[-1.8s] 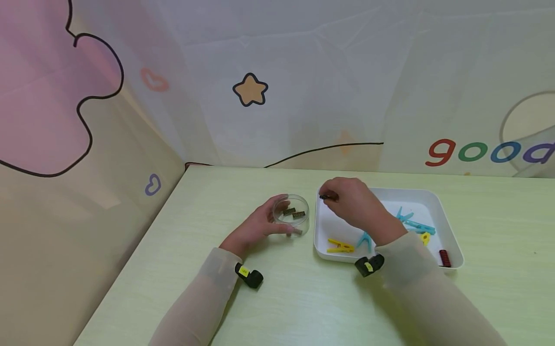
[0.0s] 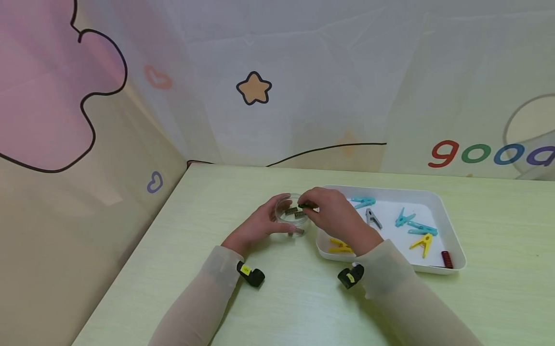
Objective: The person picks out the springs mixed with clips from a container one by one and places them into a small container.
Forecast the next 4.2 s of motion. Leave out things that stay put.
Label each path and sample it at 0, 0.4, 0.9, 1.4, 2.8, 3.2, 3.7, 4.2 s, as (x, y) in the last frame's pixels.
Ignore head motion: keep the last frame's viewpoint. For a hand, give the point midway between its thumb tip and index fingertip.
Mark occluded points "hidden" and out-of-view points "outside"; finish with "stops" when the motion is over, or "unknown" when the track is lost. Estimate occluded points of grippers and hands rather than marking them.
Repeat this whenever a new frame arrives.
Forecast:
dark green spring: (306, 206) (304, 207) (303, 208) (295, 220) stops
right hand: (302, 206) (301, 208) (300, 208) (301, 209) (315, 211) (323, 212) (330, 214) (340, 217)

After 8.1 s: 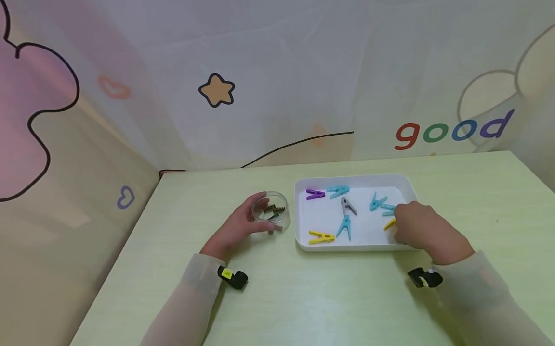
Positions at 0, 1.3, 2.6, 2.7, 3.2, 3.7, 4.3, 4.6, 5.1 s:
red spring: hidden (397, 210) (357, 201) (354, 200) (342, 198) (333, 196) (324, 195) (318, 196) (310, 197)
right hand: (393, 229) (385, 215) (346, 204) (344, 204) (334, 202) (326, 198) (316, 198) (311, 199) (303, 200)

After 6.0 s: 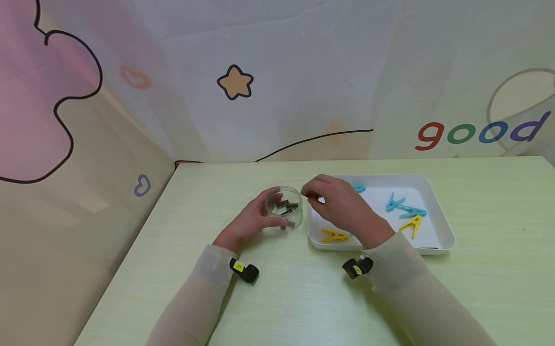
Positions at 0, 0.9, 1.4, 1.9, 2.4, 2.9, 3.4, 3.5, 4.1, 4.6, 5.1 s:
red spring: (312, 195) (302, 195) (298, 197) (296, 198) (295, 199) (295, 200) (296, 202) (296, 202) (286, 210) stops
right hand: (306, 197) (298, 198) (295, 199) (291, 201) (290, 202) (290, 204) (291, 205) (291, 205) (293, 206) (297, 207) (302, 209)

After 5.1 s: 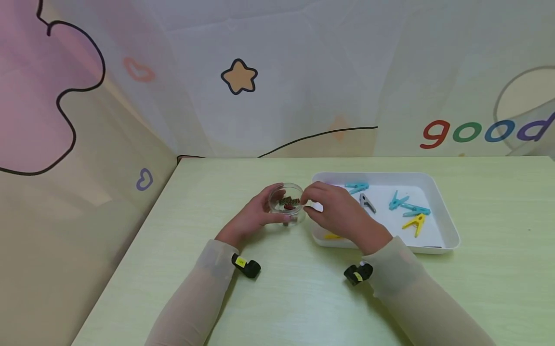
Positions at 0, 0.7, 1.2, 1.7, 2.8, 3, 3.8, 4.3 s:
right hand: (305, 206) (313, 206) (321, 206) (329, 207) (344, 210) (347, 211) (360, 218) (366, 224)

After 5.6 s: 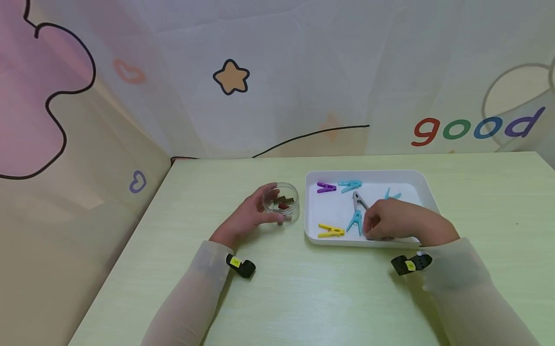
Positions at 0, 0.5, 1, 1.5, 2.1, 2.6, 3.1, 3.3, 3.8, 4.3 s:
right hand: (363, 233) (363, 236) (363, 236) (374, 234) (386, 234) (387, 235) (390, 235) (392, 235) (392, 234) (378, 223)

